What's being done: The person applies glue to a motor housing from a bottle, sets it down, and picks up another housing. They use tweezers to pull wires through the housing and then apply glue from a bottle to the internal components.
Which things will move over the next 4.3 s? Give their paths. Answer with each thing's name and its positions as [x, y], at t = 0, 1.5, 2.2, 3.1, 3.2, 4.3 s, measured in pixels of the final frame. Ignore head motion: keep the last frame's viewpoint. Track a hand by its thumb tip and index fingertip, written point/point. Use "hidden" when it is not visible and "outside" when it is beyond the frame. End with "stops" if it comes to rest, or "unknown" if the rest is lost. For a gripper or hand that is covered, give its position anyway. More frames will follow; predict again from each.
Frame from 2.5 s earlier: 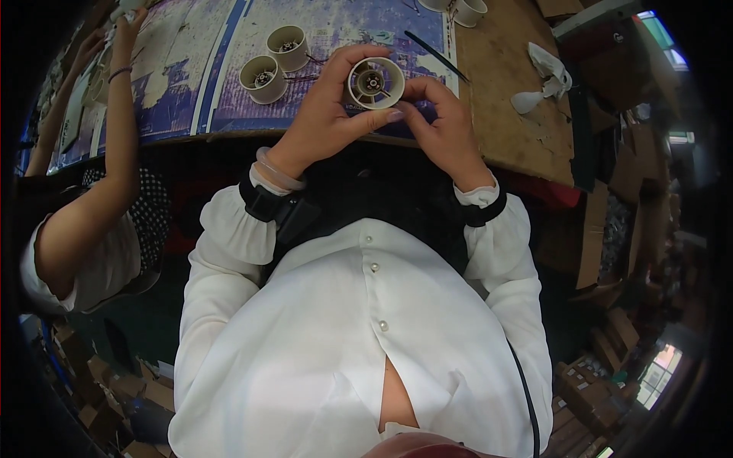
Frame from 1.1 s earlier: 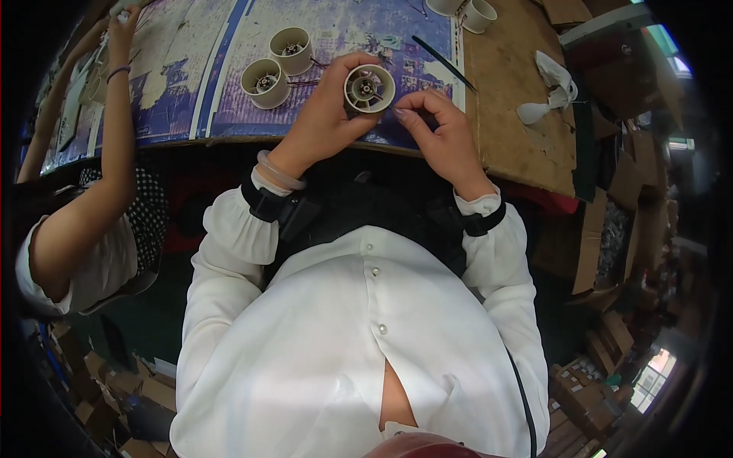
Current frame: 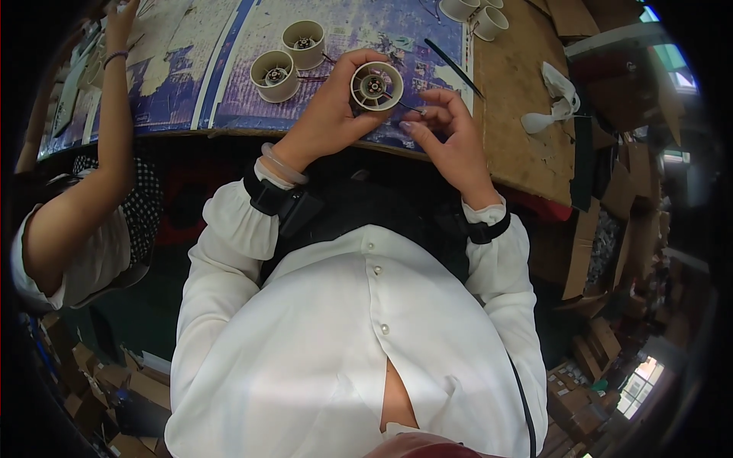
cream cylindrical motor housing with wires: [377, 87] [379, 98] [382, 103] [374, 91] stops
dark tweezers: [454, 68] [454, 68] [454, 68] [492, 72] [476, 79] [439, 83]
right hand: [411, 125]/[421, 99] [411, 113]/[408, 104] [469, 86]/[467, 70] [453, 78]/[454, 65] [446, 87]/[447, 74] [413, 89]/[413, 80]

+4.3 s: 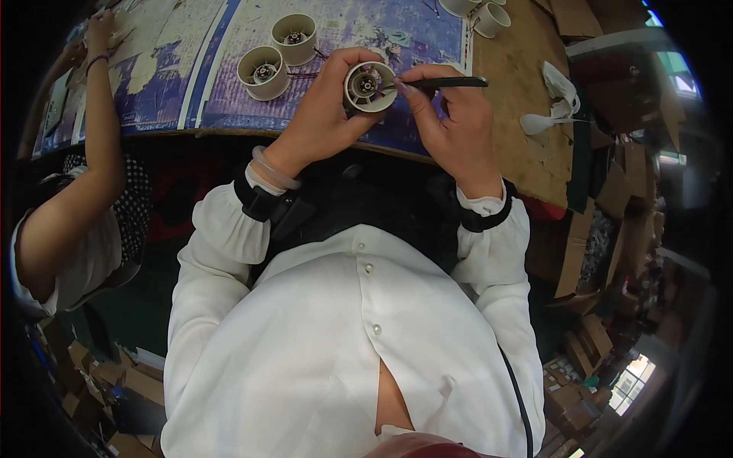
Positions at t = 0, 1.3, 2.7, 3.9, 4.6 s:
dark tweezers: [435, 82] [428, 83] [440, 66] [440, 66] [457, 84]
right hand: [407, 87]/[408, 78] [400, 88]/[400, 79] [411, 104]/[401, 89] [414, 134]/[396, 119] [463, 103]/[460, 86]

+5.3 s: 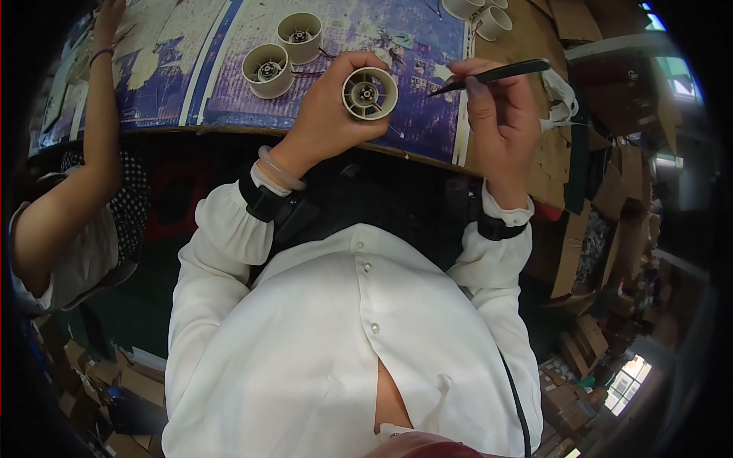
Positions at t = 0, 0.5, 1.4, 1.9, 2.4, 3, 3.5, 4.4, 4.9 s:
cream cylindrical motor housing with wires: [370, 94] [369, 95] [370, 96] [368, 94] [354, 82] [347, 75] [362, 77] stops
dark tweezers: [493, 74] [446, 78] [435, 71] [429, 72] [488, 61] [463, 99] stops
left hand: [389, 117]/[380, 70] [386, 118]/[377, 70] [386, 119]/[379, 70] [386, 116]/[377, 70] [384, 107]/[369, 60] [375, 98]/[358, 50] [378, 89]/[373, 50] [369, 82]/[366, 49] [376, 83]/[364, 48]
right hand: [466, 84]/[470, 68] [414, 90]/[431, 72] [407, 85]/[420, 69] [402, 84]/[416, 68] [484, 86]/[492, 75] [396, 120]/[395, 110] [410, 116]/[405, 108] [393, 116]/[393, 105] [397, 111]/[394, 99]

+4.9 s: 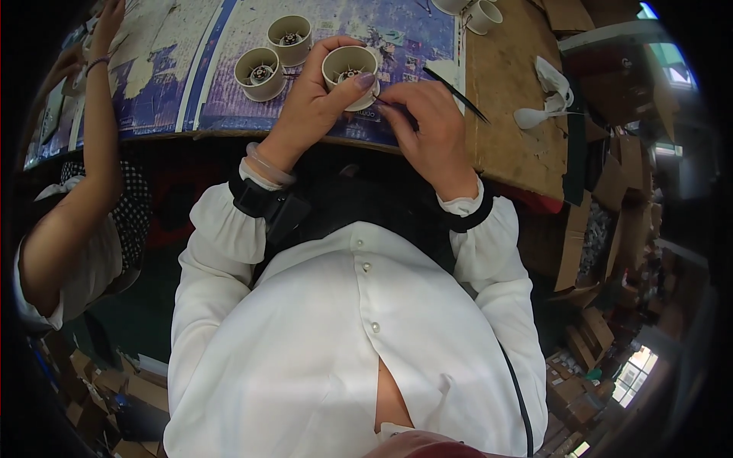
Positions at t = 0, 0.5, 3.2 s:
cream cylindrical motor housing with wires: [350, 76] [373, 89] hidden
dark tweezers: [456, 93] [456, 93] [412, 55]
left hand: [369, 81]/[356, 47] [389, 106]/[383, 62] unknown
right hand: [391, 108]/[388, 97] [411, 125]/[398, 115] [392, 68]/[398, 59]

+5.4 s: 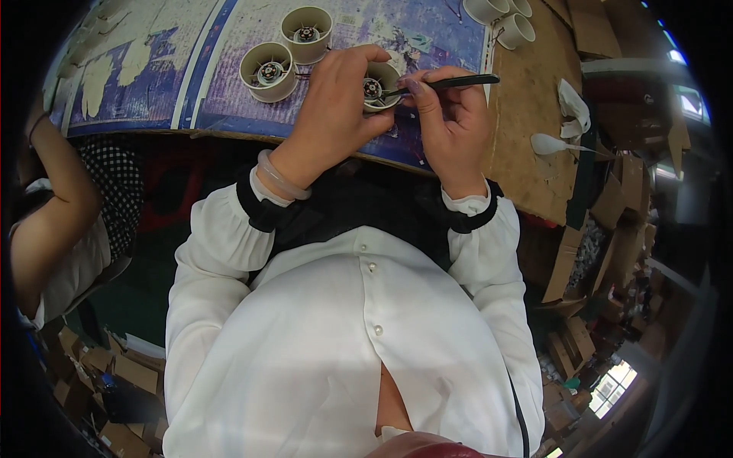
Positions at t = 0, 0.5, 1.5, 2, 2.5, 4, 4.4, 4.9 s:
cream cylindrical motor housing with wires: [379, 87] [379, 88] [378, 89] [380, 90] [382, 90] [351, 80] [317, 74] [296, 82]
dark tweezers: [443, 84] [440, 76] [438, 83] [432, 81] [436, 88] [468, 98] stops
white glue bottle with long nozzle: [545, 144] [545, 144] [545, 144] [545, 144] [545, 144] [539, 137] [501, 157] [470, 167]
left hand: [383, 111]/[385, 59] [382, 111]/[381, 60] [382, 110]/[379, 60] [381, 111]/[382, 62] [380, 110]/[383, 61] [359, 108]/[345, 51] [342, 107]/[304, 34] [322, 118]/[280, 37]
right hand: [414, 86]/[423, 76] [411, 79]/[422, 71] [408, 87]/[418, 78] [398, 89]/[411, 78] [404, 90]/[416, 81] [522, 134]/[536, 129] [485, 156]/[489, 134] [449, 162]/[464, 143]

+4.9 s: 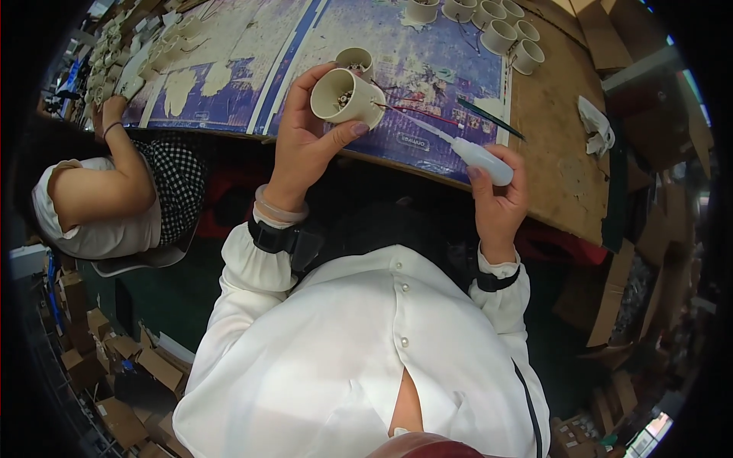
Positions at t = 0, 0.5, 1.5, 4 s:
cream cylindrical motor housing with wires: [346, 98] [344, 98] [375, 117] hidden
white glue bottle with long nozzle: [484, 163] [485, 162] [496, 173] [495, 179]
left hand: [365, 126]/[334, 66] [365, 126]/[336, 66] [395, 150]/[368, 84] unknown
right hand: [471, 166]/[484, 150] [468, 169]/[486, 150] [483, 181]/[503, 163] [494, 184]/[503, 162]

